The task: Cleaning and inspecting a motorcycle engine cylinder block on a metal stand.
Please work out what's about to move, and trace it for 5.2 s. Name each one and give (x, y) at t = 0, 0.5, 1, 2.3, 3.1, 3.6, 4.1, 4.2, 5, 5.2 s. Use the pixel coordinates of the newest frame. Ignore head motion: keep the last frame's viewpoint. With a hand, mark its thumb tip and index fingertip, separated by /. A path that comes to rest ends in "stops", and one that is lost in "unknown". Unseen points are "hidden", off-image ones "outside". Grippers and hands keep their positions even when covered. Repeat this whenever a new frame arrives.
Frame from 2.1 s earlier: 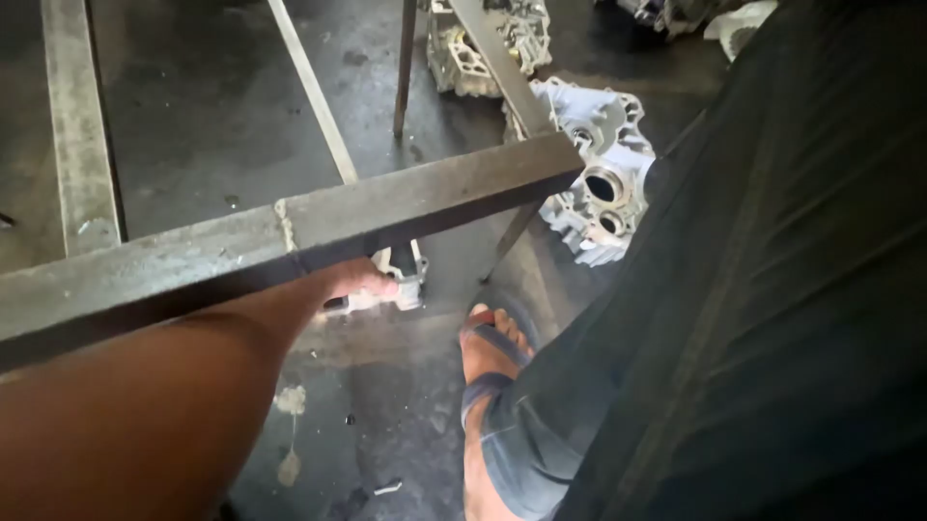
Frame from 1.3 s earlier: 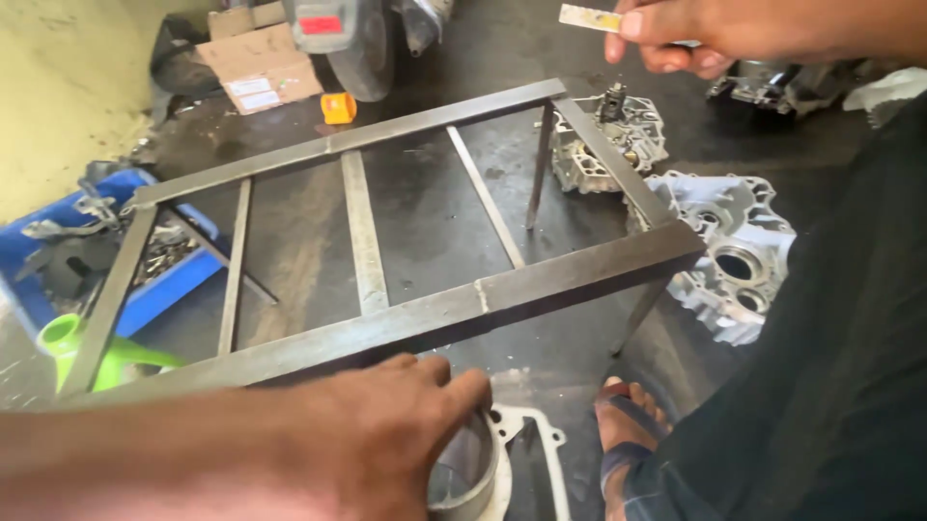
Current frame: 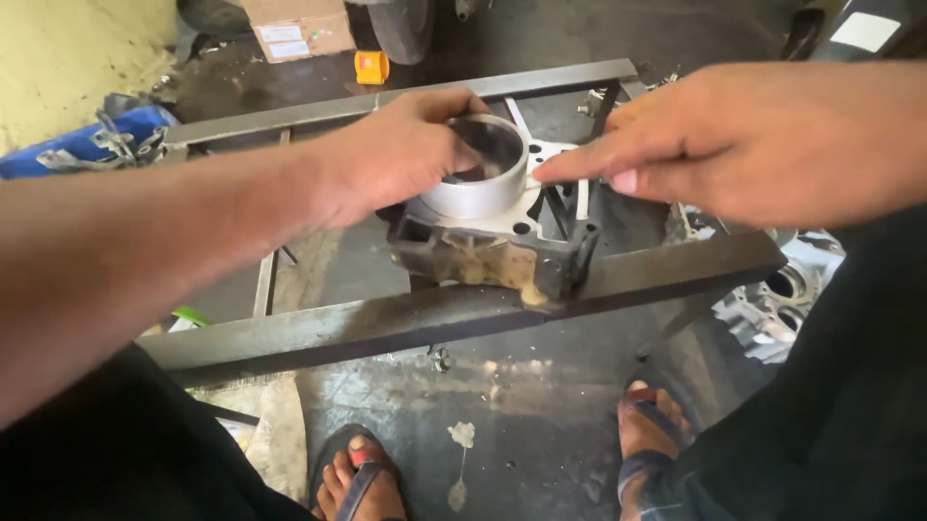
aluminium engine cylinder block: (485, 210) (455, 218) (452, 214) (444, 221) (479, 200) (479, 200) (479, 200) (479, 200) (493, 197) (467, 203)
thin metal scraper blade: (543, 181) (522, 208) (577, 183) (563, 219) (597, 128) (575, 138) (580, 176) (580, 177) (549, 208) (562, 217)
left hand: (493, 164)/(502, 139) (460, 149)/(478, 143) (471, 106)/(478, 132) (472, 109)/(460, 143) (539, 138)/(498, 131) (513, 256)/(495, 249) (511, 239)/(505, 221) (523, 236)/(498, 217) (459, 285)/(476, 257) (440, 281)/(434, 291)
right hand: (631, 189)/(557, 185) (598, 225)/(525, 208) (631, 201)/(599, 186) (624, 207)/(567, 216) (627, 143)/(606, 125) (617, 149)/(593, 139) (601, 190)/(571, 164) (603, 195)/(572, 173) (579, 221)/(546, 203) (606, 220)/(561, 209)

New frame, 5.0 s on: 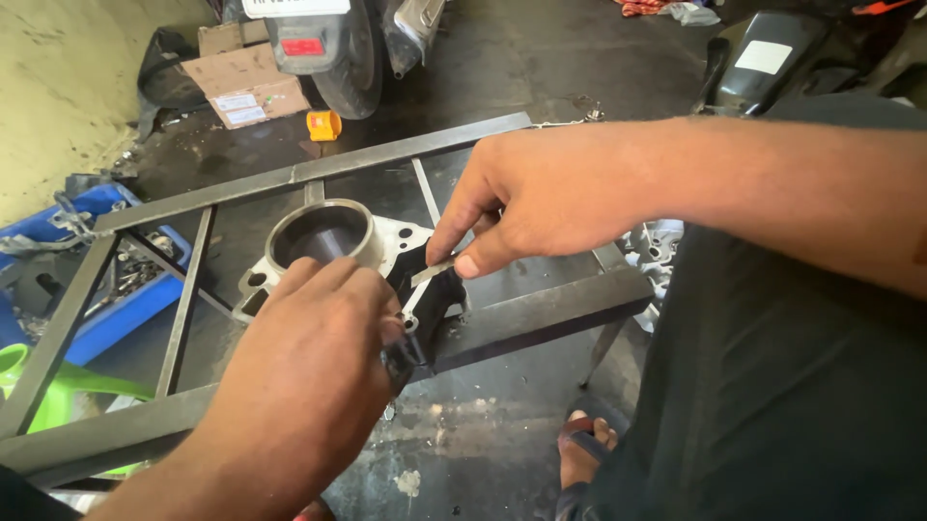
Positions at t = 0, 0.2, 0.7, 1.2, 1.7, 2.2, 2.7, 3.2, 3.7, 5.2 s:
aluminium engine cylinder block: (355, 275) (327, 285) stops
thin metal scraper blade: (436, 269) (441, 280) (473, 249) (498, 261) (492, 257) (485, 263) (493, 268) (493, 271) (489, 273) (494, 216)
left hand: (357, 349)/(371, 321) (336, 347)/(338, 355) (425, 339)/(406, 323) (436, 358)/(432, 326) (381, 272)/(371, 274) (422, 331)/(411, 318) (424, 334)/(425, 317) (432, 317)/(419, 311) (438, 308)/(415, 314) (374, 178)/(386, 187)
right hand: (458, 282)/(440, 262) (473, 282)/(446, 270) (509, 248)/(495, 236) (516, 270)/(508, 256) (521, 258)/(512, 242) (512, 267)/(500, 251) (524, 271)/(513, 253) (519, 275)/(512, 255) (511, 279)/(505, 263) (505, 227)/(508, 222)

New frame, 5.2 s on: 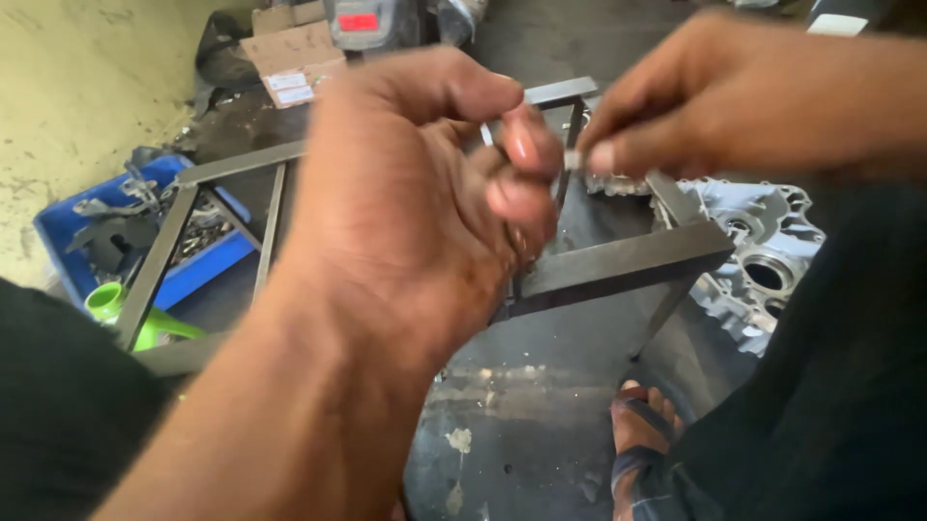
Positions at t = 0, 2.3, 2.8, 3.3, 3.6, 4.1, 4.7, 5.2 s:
aluminium engine cylinder block: (419, 207) (419, 207) (419, 207) (419, 207) (419, 207) (418, 241) (420, 252) (421, 238)
thin metal scraper blade: (577, 159) hidden hidden hidden (516, 245) (510, 258) (505, 277) (503, 268)
left hand: (498, 89)/(506, 100) (352, 96)/(362, 82) (362, 81)/(409, 78) (345, 112)/(353, 106) (371, 136)/(337, 153) (389, 180)/(394, 190) (398, 200)/(401, 210) (393, 190)/(402, 199)

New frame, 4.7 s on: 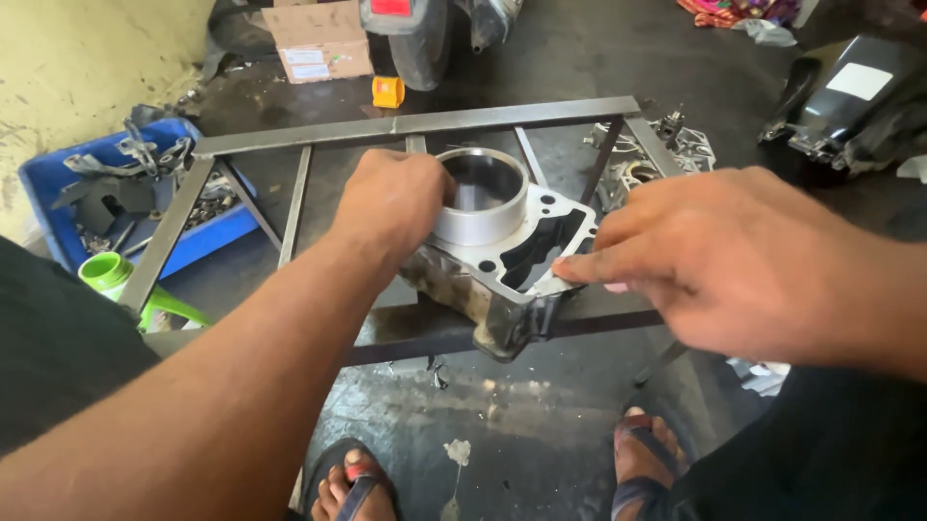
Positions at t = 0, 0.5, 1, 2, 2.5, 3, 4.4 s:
aluminium engine cylinder block: (490, 246) (493, 233) (482, 229) (482, 245) (486, 246) (478, 241) (494, 230)
thin metal scraper blade: (558, 281) (558, 271) (540, 270) (532, 292) (552, 291) (509, 294) (536, 277)
left hand: (449, 189)/(447, 200) (446, 179)/(451, 189) (435, 179)/(445, 182) (445, 183)/(446, 191) (447, 181)/(445, 182) (435, 183)/(434, 182) (441, 172)/(430, 175)
right hand: (652, 281)/(561, 267) (670, 270)/(557, 262) (664, 293)/(527, 261) (670, 277)/(524, 287) (671, 273)/(558, 290) (636, 310)/(526, 286) (583, 295)/(557, 292)

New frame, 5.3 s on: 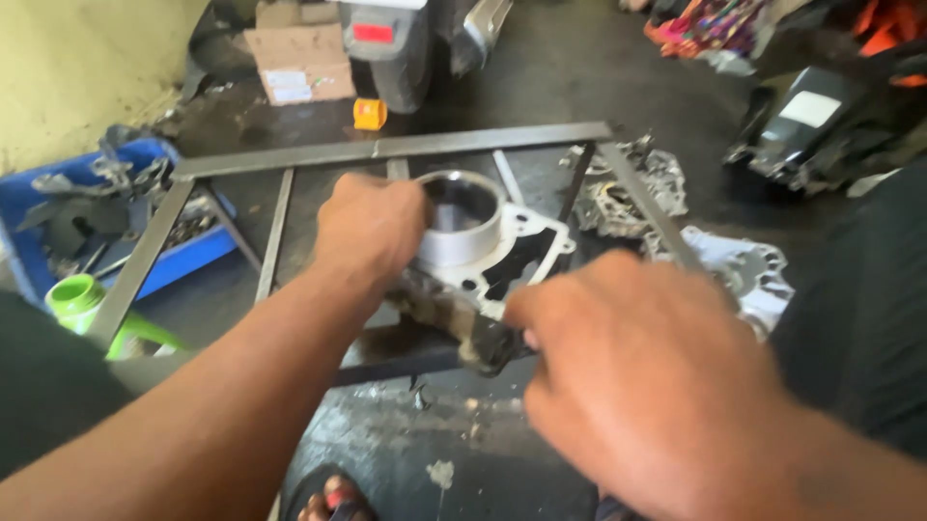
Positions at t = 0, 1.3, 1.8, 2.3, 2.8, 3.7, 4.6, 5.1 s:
aluminium engine cylinder block: (472, 266) (466, 268) (461, 269) (463, 266) (467, 260) (457, 278) (456, 275) (488, 286)
thin metal scraper blade: (504, 316) (523, 304) (504, 278) (526, 292) (522, 297) (485, 279) (509, 296) (518, 205)
left hand: (415, 208)/(411, 203) (404, 210)/(400, 206) (402, 206)/(396, 214) (405, 201)/(400, 207) (407, 202)/(404, 203) (417, 214)/(415, 212) (412, 208)/(402, 207) (441, 262)/(469, 249)
right hand: (558, 362)/(530, 317) (573, 319)/(532, 303) (561, 286)/(521, 272) (561, 297)/(524, 283) (555, 307)/(529, 292) (545, 281)/(503, 282) (532, 255)/(516, 284) (552, 216)/(532, 208)

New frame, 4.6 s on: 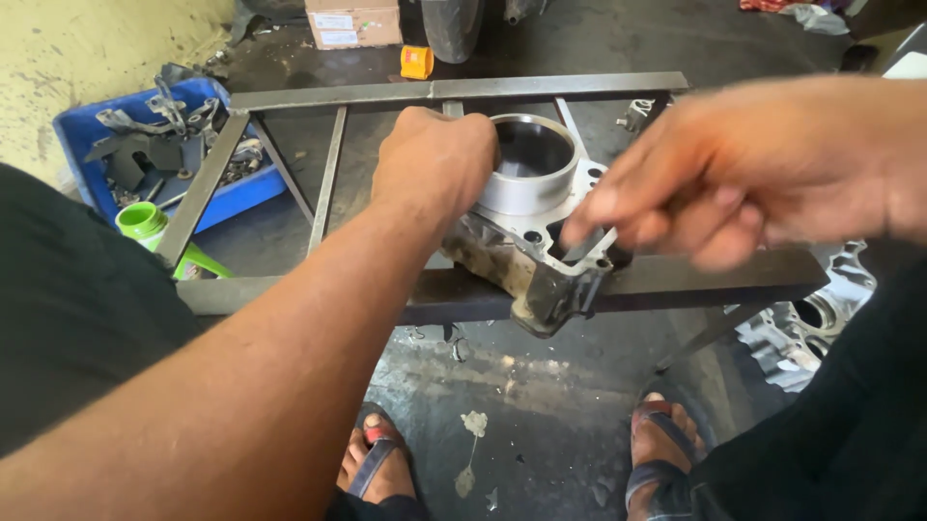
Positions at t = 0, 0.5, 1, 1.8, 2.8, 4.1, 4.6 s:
aluminium engine cylinder block: (526, 220) (587, 223) (587, 223) (587, 223) (520, 217) (537, 212) (535, 212)
thin metal scraper blade: (582, 247) (599, 147) (600, 169) (587, 211) (560, 240) (549, 241) (535, 234)
left hand: (476, 147)/(461, 147) (514, 202)/(544, 191) (513, 255)/(536, 244) (493, 255)/(503, 248) (506, 111)/(468, 157) (519, 109)/(476, 159) (513, 108)/(471, 159)
right hand: (615, 202)/(590, 236) (640, 160)/(613, 152) (637, 189)/(617, 172) (622, 228)/(601, 220) (611, 248)/(566, 232) (602, 254)/(551, 234) (580, 245)/(540, 234)

